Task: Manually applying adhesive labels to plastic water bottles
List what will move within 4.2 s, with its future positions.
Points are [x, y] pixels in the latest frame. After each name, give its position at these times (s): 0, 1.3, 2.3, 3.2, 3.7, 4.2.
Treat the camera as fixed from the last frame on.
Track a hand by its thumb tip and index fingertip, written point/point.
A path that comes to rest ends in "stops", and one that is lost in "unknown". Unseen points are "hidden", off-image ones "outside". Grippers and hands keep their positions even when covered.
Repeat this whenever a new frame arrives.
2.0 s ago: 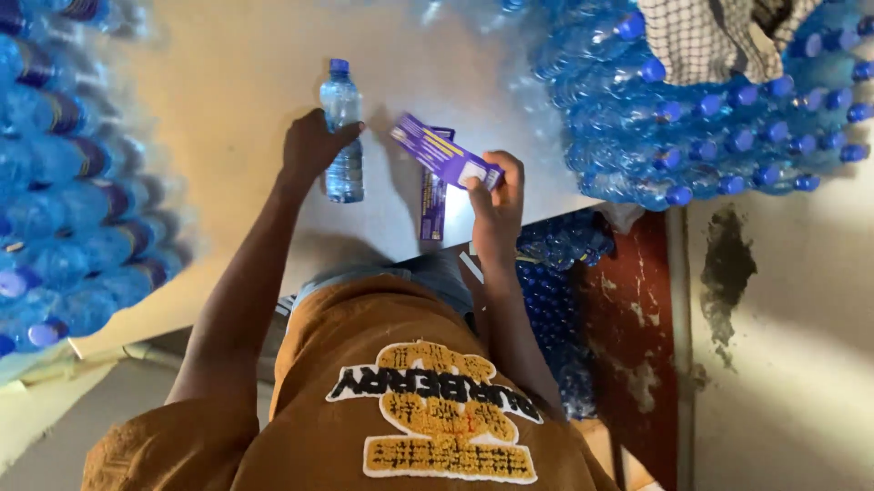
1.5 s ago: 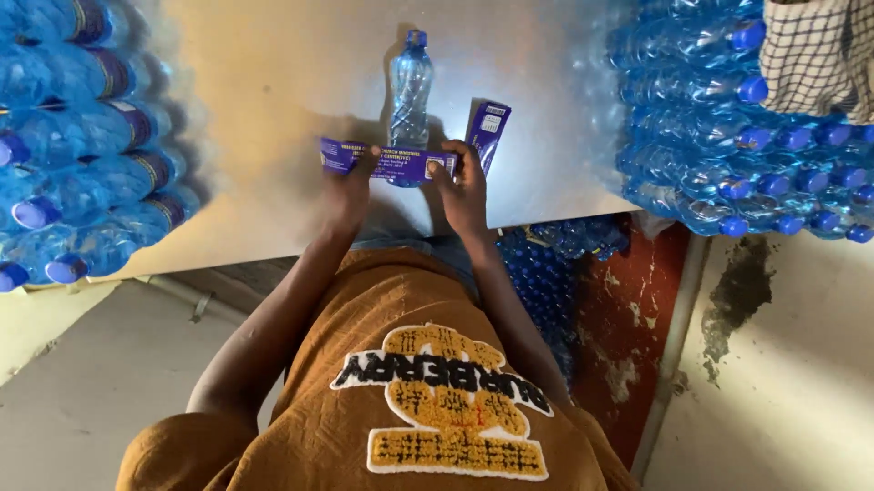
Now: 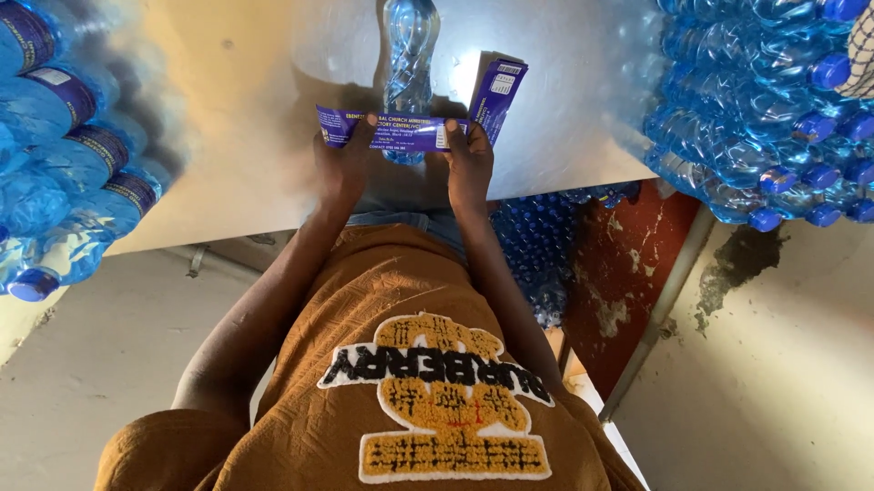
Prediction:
blue plastic water bottle: [407, 68] [370, 74] [474, 133] [452, 114] outside outside
purple adhesive label: [391, 132] [362, 119] [399, 175] [397, 163] hidden hidden
purple adhesive label: hidden hidden hidden hidden [479, 155] [488, 123]
stack of purple labels: [493, 106] [493, 106] [493, 106] [493, 106] [493, 106] [483, 130]
left hand: [373, 119]/[365, 114] [348, 107]/[356, 103] [438, 184]/[394, 127] [410, 160]/[388, 98] outside outside
right hand: [448, 111]/[447, 125] [395, 97]/[387, 75] [581, 80]/[482, 63] [523, 99]/[455, 59] [482, 120]/[508, 79] [488, 116]/[508, 114]

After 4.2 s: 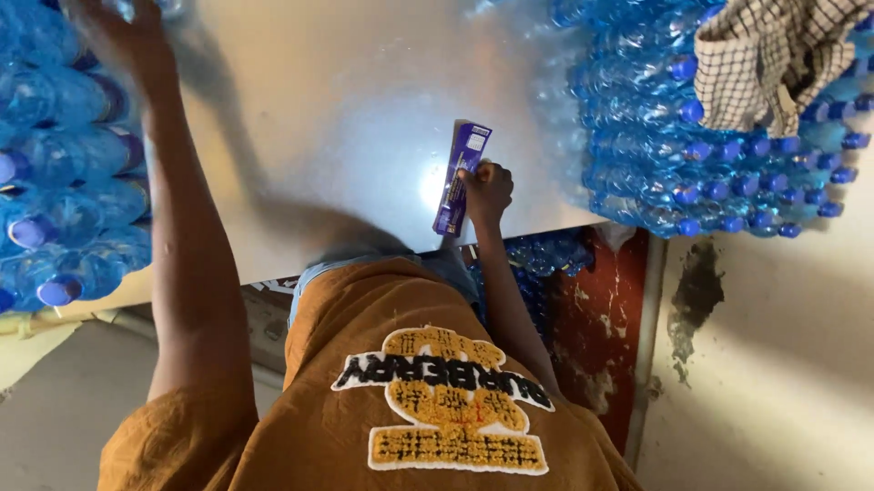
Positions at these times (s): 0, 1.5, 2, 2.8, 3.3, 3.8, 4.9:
purple adhesive label: [460, 177] [526, 178] [492, 158] [522, 239] [635, 341] [698, 327] [423, 143]
stack of purple labels: [457, 183] [470, 163] stops
white backing paper strip: hidden hidden hidden hidden [539, 266] [438, 261] [432, 203]
left hand: outside [520, 179]/[522, 176] [476, 136]/[477, 133] [540, 231]/[538, 223] [493, 212]/[482, 206] [466, 207]/[468, 188] [391, 143]/[362, 117]
right hand: [460, 170]/[476, 170] [541, 187]/[531, 169] [536, 200]/[539, 196] [528, 237]/[526, 225] [679, 394]/[688, 389] [675, 362]/[685, 353] [454, 160]/[455, 156]

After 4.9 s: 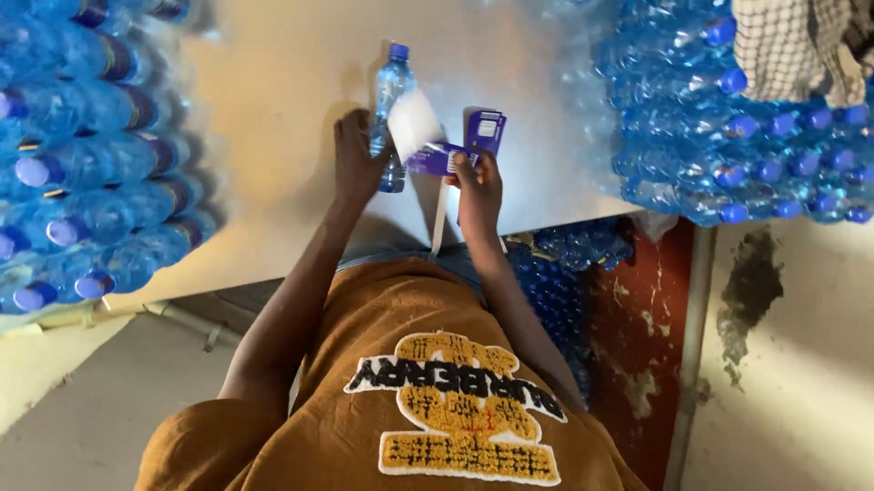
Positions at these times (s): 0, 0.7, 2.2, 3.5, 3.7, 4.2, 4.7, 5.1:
blue plastic water bottle: [392, 116] [387, 106] [387, 106] [339, 125] [344, 122] [398, 100] [452, 121] [478, 163]
purple adhesive label: [426, 140] [382, 164] [372, 158] [339, 162] [331, 160] [353, 160] [400, 175] [435, 223]
left hand: [399, 142]/[370, 117] [360, 157]/[360, 159] [352, 150]/[351, 151] [344, 180]/[341, 174] [315, 153]/[313, 156] [351, 143]/[338, 146] [430, 188]/[390, 157] [434, 193]/[411, 183]
right hand: [457, 156]/[460, 151] [429, 156]/[425, 159] [417, 150]/[414, 158] [353, 162]/[341, 143] [357, 103]/[351, 98] [403, 99]/[381, 73] [521, 95]/[451, 85] [551, 118]/[475, 109]

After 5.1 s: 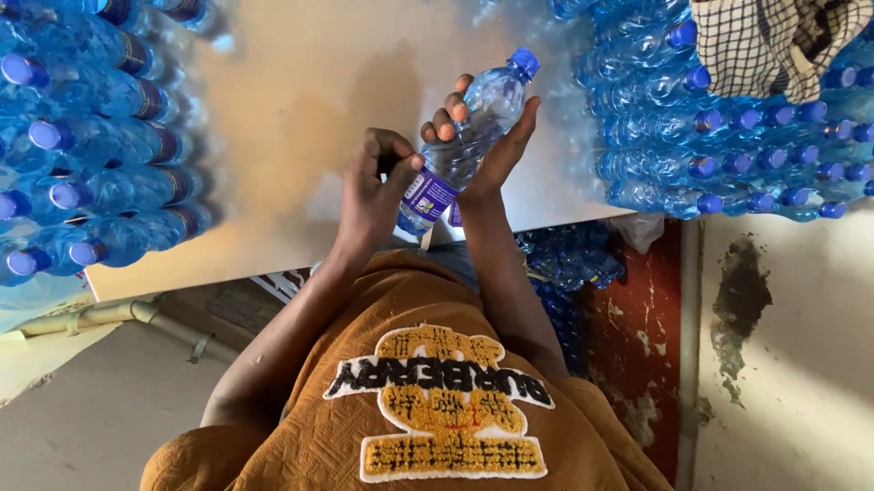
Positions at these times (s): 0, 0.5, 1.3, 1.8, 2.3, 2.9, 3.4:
blue plastic water bottle: [468, 140] [364, 134] [178, 52] [164, 24] hidden hidden hidden
purple adhesive label: hidden hidden [477, 177] [495, 180] [491, 178] [534, 194] [471, 195]
left hand: [427, 165]/[407, 158] [369, 166]/[342, 115] [207, 56]/[144, 36] [258, 108]/[218, 107] [486, 149]/[490, 145] [529, 193]/[530, 192] [522, 189]/[523, 186]
right hand: [534, 101]/[465, 89] [342, 161]/[364, 87] [475, 170]/[496, 168] [497, 165]/[492, 169] [506, 193]/[503, 172] [532, 199]/[540, 185] [530, 203]/[526, 185]

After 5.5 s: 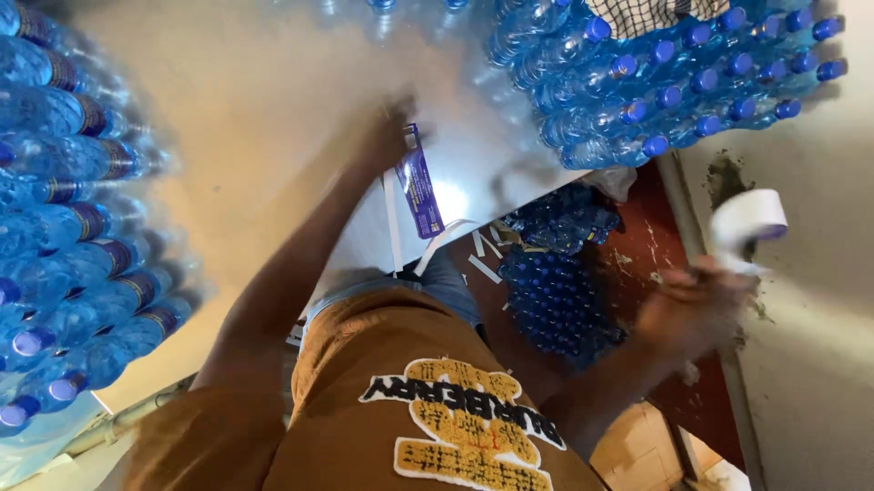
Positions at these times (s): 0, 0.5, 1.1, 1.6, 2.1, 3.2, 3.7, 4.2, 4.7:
blue plastic water bottle: hidden [358, 15] [309, 163] [317, 157] [317, 157] [317, 157] [314, 170] [300, 173] [306, 170]
purple adhesive label: [747, 229] [475, 188] [308, 192] [330, 217] [328, 208] [322, 209] [315, 216] [299, 218] [295, 218]
left hand: [429, 136]/[420, 107] [371, 18]/[353, 8] [361, 220]/[319, 204] [319, 207]/[313, 223] [319, 202]/[312, 213] [313, 207]/[302, 211] [328, 216]/[307, 202] [299, 221]/[303, 208] [308, 222]/[301, 214]
right hand: [711, 258]/[715, 266] [501, 222]/[515, 214] [361, 186]/[370, 171] [366, 193]/[374, 198] [360, 179]/[363, 191] [351, 191]/[356, 196] [347, 202]/[350, 193] [340, 187]/[320, 190] [290, 170]/[306, 156]

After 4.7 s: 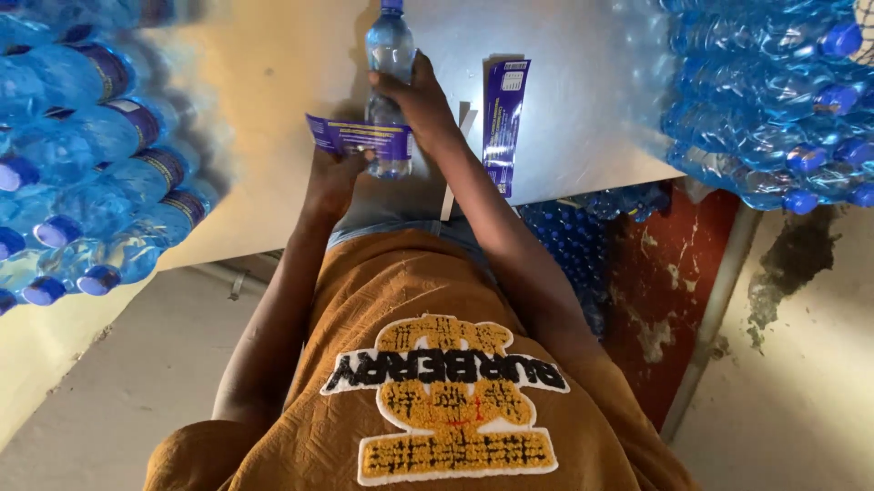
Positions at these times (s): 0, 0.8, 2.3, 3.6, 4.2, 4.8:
blue plastic water bottle: [391, 87] [481, 108] [148, 42] hidden hidden hidden
purple adhesive label: [361, 138] [424, 151] hidden hidden hidden hidden
purple adhesive label: hidden hidden [509, 133] [555, 148] [540, 167] [547, 132]
left hand: [375, 149]/[368, 135] [460, 166]/[419, 117] [188, 40]/[135, 40] [555, 153]/[550, 128] [542, 149]/[544, 142] [530, 95]/[524, 101]
right hand: [371, 78]/[388, 55] [577, 66]/[483, 57] [525, 133]/[541, 132] [584, 186]/[581, 168] [600, 186]/[591, 184] [562, 202]/[566, 204]

